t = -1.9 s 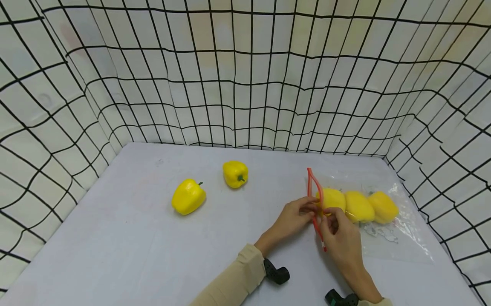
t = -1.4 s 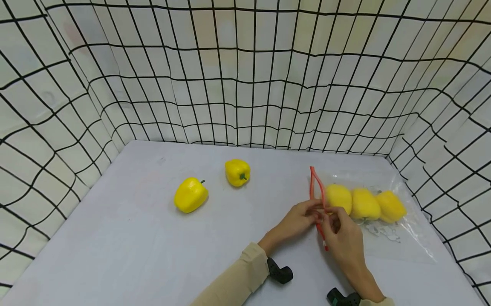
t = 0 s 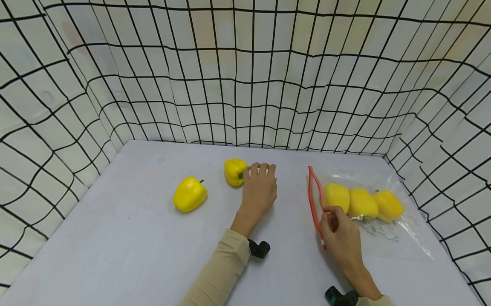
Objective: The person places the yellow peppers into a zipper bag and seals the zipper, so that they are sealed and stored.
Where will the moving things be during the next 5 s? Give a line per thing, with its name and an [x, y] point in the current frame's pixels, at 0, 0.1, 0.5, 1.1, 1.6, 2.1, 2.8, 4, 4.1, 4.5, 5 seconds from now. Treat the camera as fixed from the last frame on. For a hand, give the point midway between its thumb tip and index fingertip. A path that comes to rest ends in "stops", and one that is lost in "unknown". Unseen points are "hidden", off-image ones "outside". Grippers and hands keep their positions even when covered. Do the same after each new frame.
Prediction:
yellow bell pepper: [236, 172] [236, 172] [236, 172] [238, 173] [238, 173] [254, 177] [266, 184] [304, 197] [305, 199] [308, 205] [314, 206]
left hand: [264, 174] [261, 172] [243, 166] [241, 171] [239, 171] [242, 164] [254, 170] [292, 189] [293, 190] [294, 199] [300, 204]

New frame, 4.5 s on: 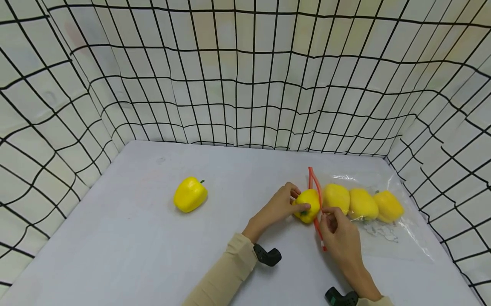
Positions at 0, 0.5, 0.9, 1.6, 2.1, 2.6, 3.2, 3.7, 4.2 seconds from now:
yellow bell pepper: [308, 206] [314, 206] [322, 203] [328, 201] [328, 201] [327, 201] [326, 203] [318, 203] [321, 208]
yellow bell pepper: [336, 199] [337, 199] [341, 197] [343, 192] stops
left hand: [295, 200] [300, 205] [305, 206] [308, 206] [309, 204] [312, 201] [312, 203] [302, 197] [304, 199]

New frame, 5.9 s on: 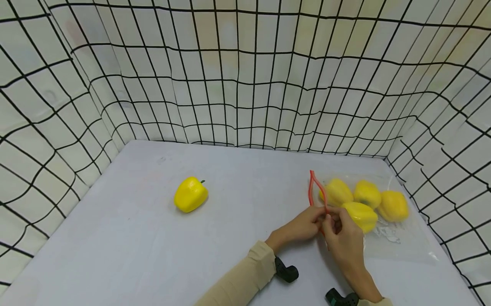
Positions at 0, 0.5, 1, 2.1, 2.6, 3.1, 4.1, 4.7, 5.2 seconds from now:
yellow bell pepper: [191, 195] [191, 195] [191, 195] [191, 195] [191, 195] [191, 195] [206, 190] [223, 181] [249, 189]
left hand: [319, 219] [317, 216] [299, 215] [242, 191] [223, 190] [204, 188] [206, 173] [211, 165] [232, 176]

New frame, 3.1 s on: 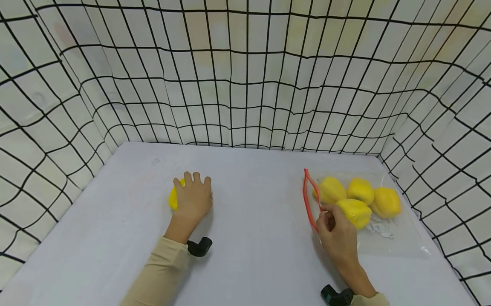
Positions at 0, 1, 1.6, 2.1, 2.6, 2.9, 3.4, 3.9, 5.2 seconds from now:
yellow bell pepper: [185, 196] [200, 190] [217, 182] [243, 188] [265, 194] [277, 197] [291, 200] [300, 200] [327, 208]
left hand: [199, 188] [200, 173] [205, 165] [227, 176] [248, 181] [260, 184] [273, 187] [282, 187] [298, 205]

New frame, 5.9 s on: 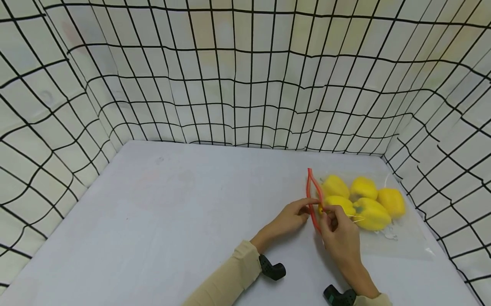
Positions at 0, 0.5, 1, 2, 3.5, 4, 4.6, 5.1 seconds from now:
clear zipper bag with red seal: [365, 212] [365, 212] [365, 213] [365, 214] [366, 214] [366, 214] [366, 210] [356, 206]
yellow bell pepper: [338, 210] [348, 211] [349, 210] [352, 211] [352, 211] [352, 211] [345, 205] [336, 196]
yellow bell pepper: [372, 214] [380, 217] [382, 219] [382, 219] [382, 219] [382, 219] [377, 217] [365, 213]
yellow bell pepper: [335, 189] [335, 189] [335, 189] [335, 189] [335, 189] [335, 189] [335, 184] [329, 177]
left hand: [303, 208] [309, 212] [309, 213] [305, 213] [308, 241] [314, 239] [310, 222] [295, 203]
right hand: [313, 213] [313, 212] [313, 212] [313, 213] [316, 211] [318, 209] [316, 211] [300, 216]

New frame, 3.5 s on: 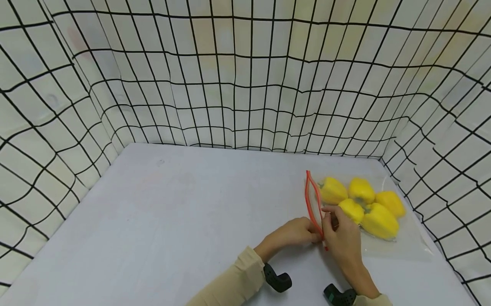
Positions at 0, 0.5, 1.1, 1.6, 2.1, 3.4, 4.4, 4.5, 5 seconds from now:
clear zipper bag with red seal: [364, 215] [364, 215] [363, 211] [353, 208] [349, 206] stops
yellow bell pepper: [350, 212] [350, 212] [343, 206] [333, 198] [329, 196] stops
yellow bell pepper: [380, 221] [380, 221] [374, 218] [362, 214] [356, 214] stops
yellow bell pepper: [334, 190] [334, 190] [333, 186] [327, 178] [324, 177] stops
yellow bell pepper: [361, 191] [361, 191] [361, 190] [356, 186] [352, 186] stops
yellow bell pepper: [390, 205] [390, 205] [389, 205] [381, 205] [377, 206] stops
left hand: [307, 242] [312, 240] [308, 222] [294, 204] [290, 200] [289, 205] [290, 216] stops
right hand: [314, 212] [317, 210] [314, 212] [299, 217] [295, 218] [304, 213] [298, 217] [298, 217] [303, 215]

